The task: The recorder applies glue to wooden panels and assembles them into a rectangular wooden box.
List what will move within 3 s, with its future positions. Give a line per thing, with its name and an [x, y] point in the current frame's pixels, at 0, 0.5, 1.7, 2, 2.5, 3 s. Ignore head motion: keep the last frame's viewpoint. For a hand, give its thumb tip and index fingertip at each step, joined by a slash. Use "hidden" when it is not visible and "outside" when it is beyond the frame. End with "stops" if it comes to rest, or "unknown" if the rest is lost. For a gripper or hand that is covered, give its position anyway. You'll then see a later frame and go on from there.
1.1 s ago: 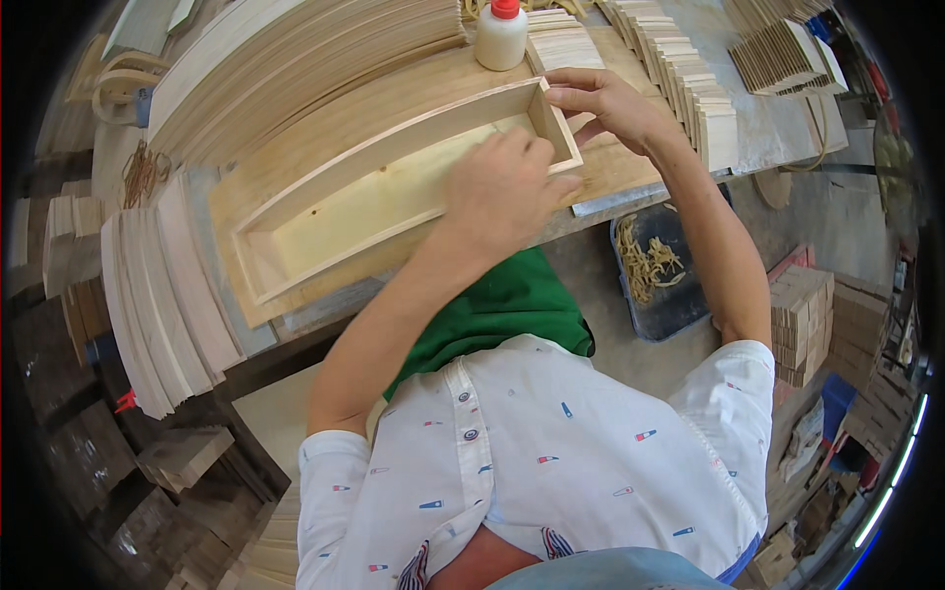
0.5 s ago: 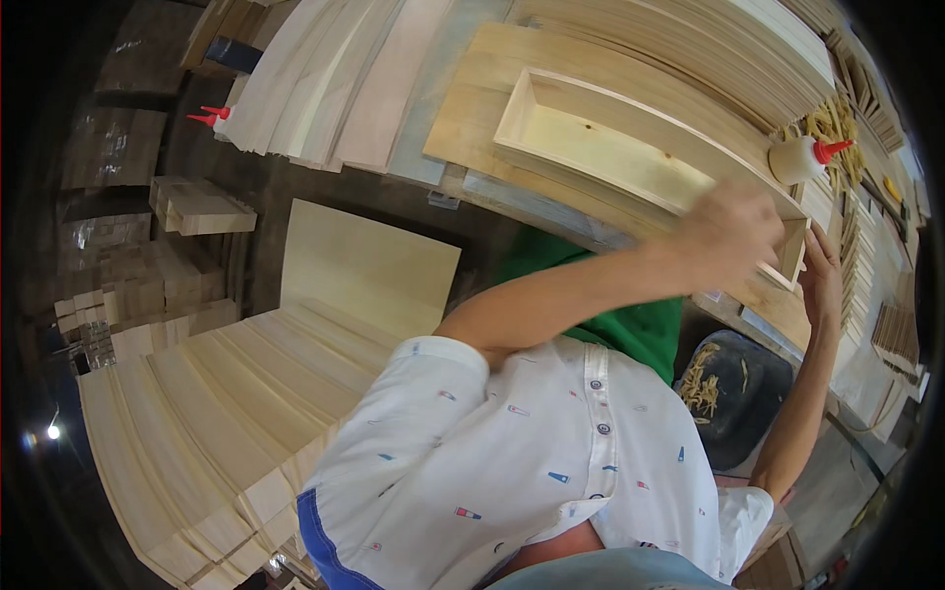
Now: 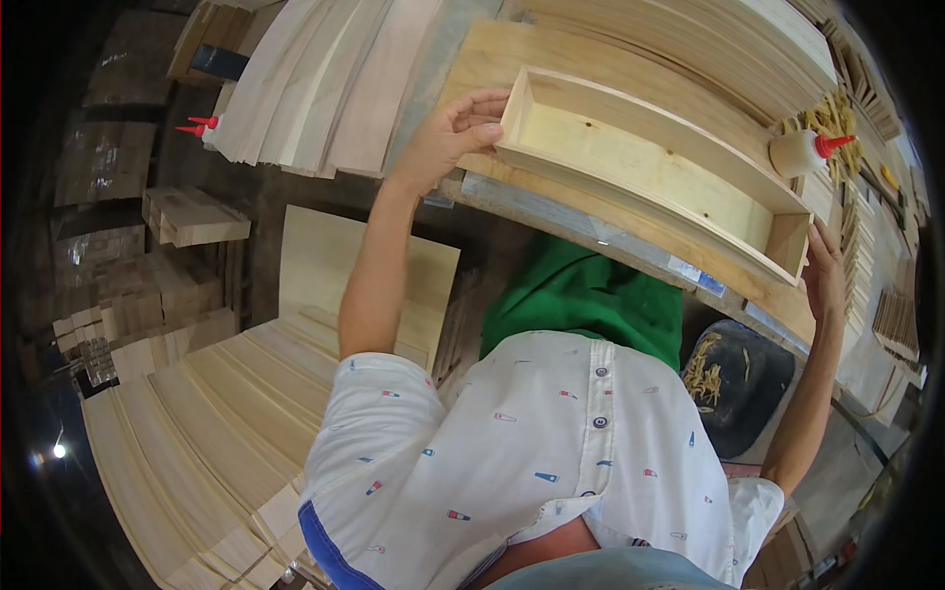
long rectangular wooden box: [661, 165] [663, 170] [669, 179] [666, 178] [673, 180] [678, 181]
left hand: [503, 125]/[510, 94] [498, 135]/[502, 97] [544, 183]/[602, 87] [554, 174]/[621, 94] [550, 173]/[617, 92] [529, 106]/[521, 63]
right hand: [814, 228]/[806, 213] [816, 229]/[805, 209] [764, 298]/[795, 191] [765, 275]/[784, 183] [760, 277]/[781, 186] [803, 239]/[807, 215]

